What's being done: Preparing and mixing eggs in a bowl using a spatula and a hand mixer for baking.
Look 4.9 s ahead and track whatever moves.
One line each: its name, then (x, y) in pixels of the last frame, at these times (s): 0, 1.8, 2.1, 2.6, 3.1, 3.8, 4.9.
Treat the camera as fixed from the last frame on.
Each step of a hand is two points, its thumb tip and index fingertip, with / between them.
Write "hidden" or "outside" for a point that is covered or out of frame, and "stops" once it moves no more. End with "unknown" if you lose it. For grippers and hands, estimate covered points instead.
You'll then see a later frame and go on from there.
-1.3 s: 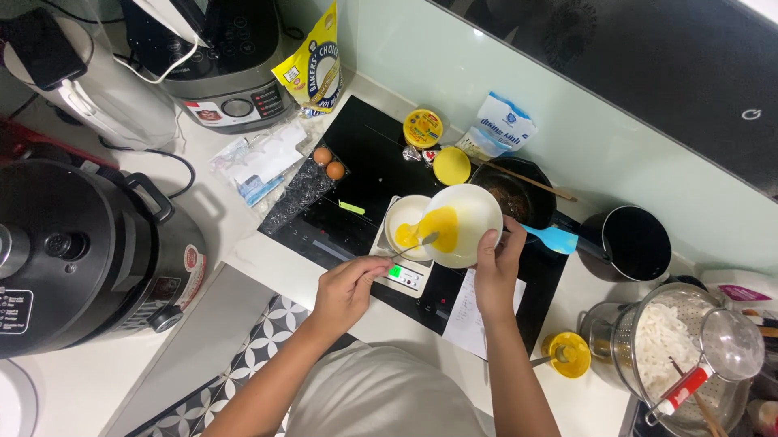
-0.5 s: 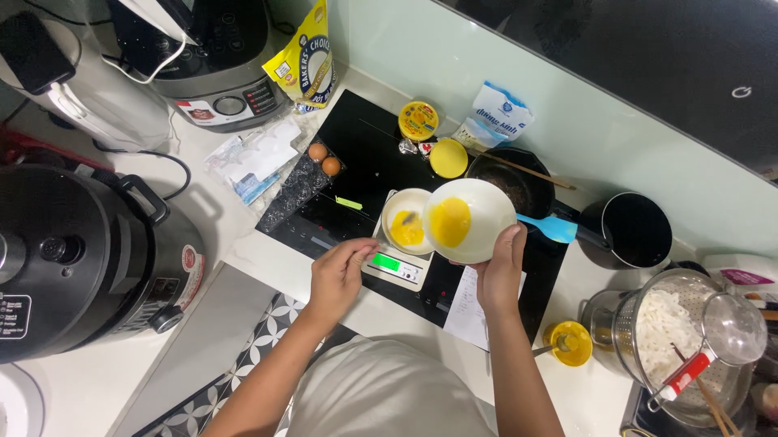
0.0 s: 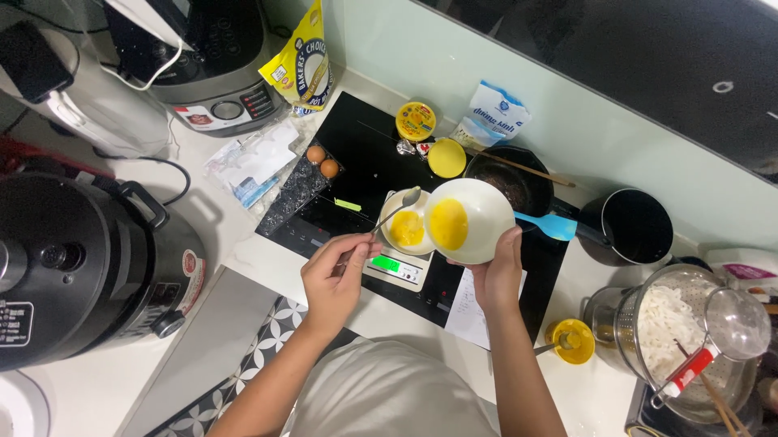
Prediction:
small white mixing bowl: (406, 222) (406, 222) (439, 237) (452, 226) (365, 129) (260, 60) (254, 52)
white electric hand mixer: (154, 21) (154, 21) (154, 21) outside outside outside outside
left hand: (365, 247)/(371, 237) (269, 171)/(272, 158) (89, 4)/outside (104, 7)/outside outside outside outside

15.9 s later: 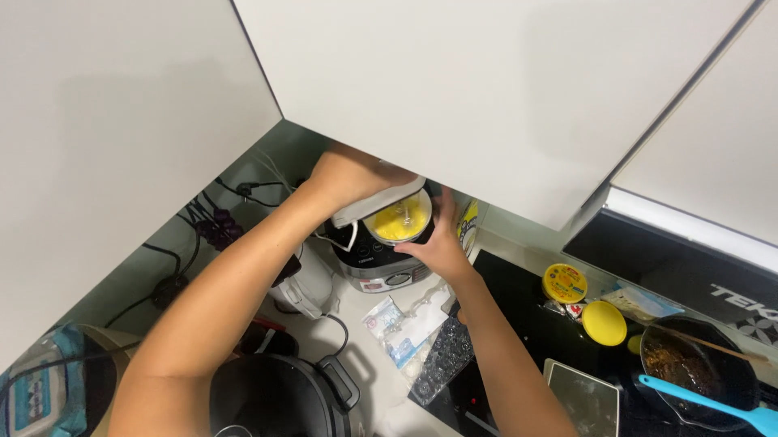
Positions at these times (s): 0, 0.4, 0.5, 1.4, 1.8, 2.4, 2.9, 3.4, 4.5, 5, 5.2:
right hand: (396, 249)/(448, 181) (397, 247)/(446, 181) (395, 248)/(446, 181) (389, 245)/(430, 197) (389, 246)/(427, 196) (390, 248)/(427, 193) (395, 246)/(441, 180) (400, 247)/(443, 179) (394, 251)/(437, 189) (392, 250)/(421, 190) (392, 249)/(422, 189)

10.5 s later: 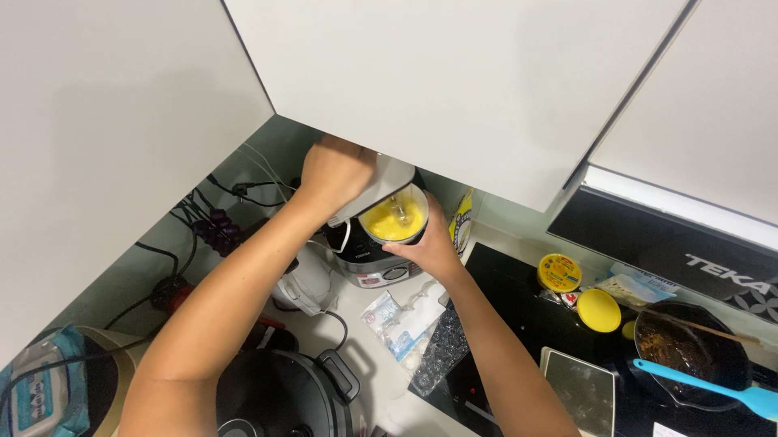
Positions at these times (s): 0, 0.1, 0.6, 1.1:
small white mixing bowl: (395, 215) (395, 215) (402, 216) (423, 220)
white electric hand mixer: (372, 186) (369, 184) (354, 179) (352, 178)
left hand: (372, 144)/(369, 142) (364, 143)/(363, 144) (350, 134)/(350, 124) (340, 119)/(347, 127)
right hand: (385, 247)/(411, 190) (386, 247)/(413, 190) (387, 255)/(444, 185) (403, 252)/(470, 192)

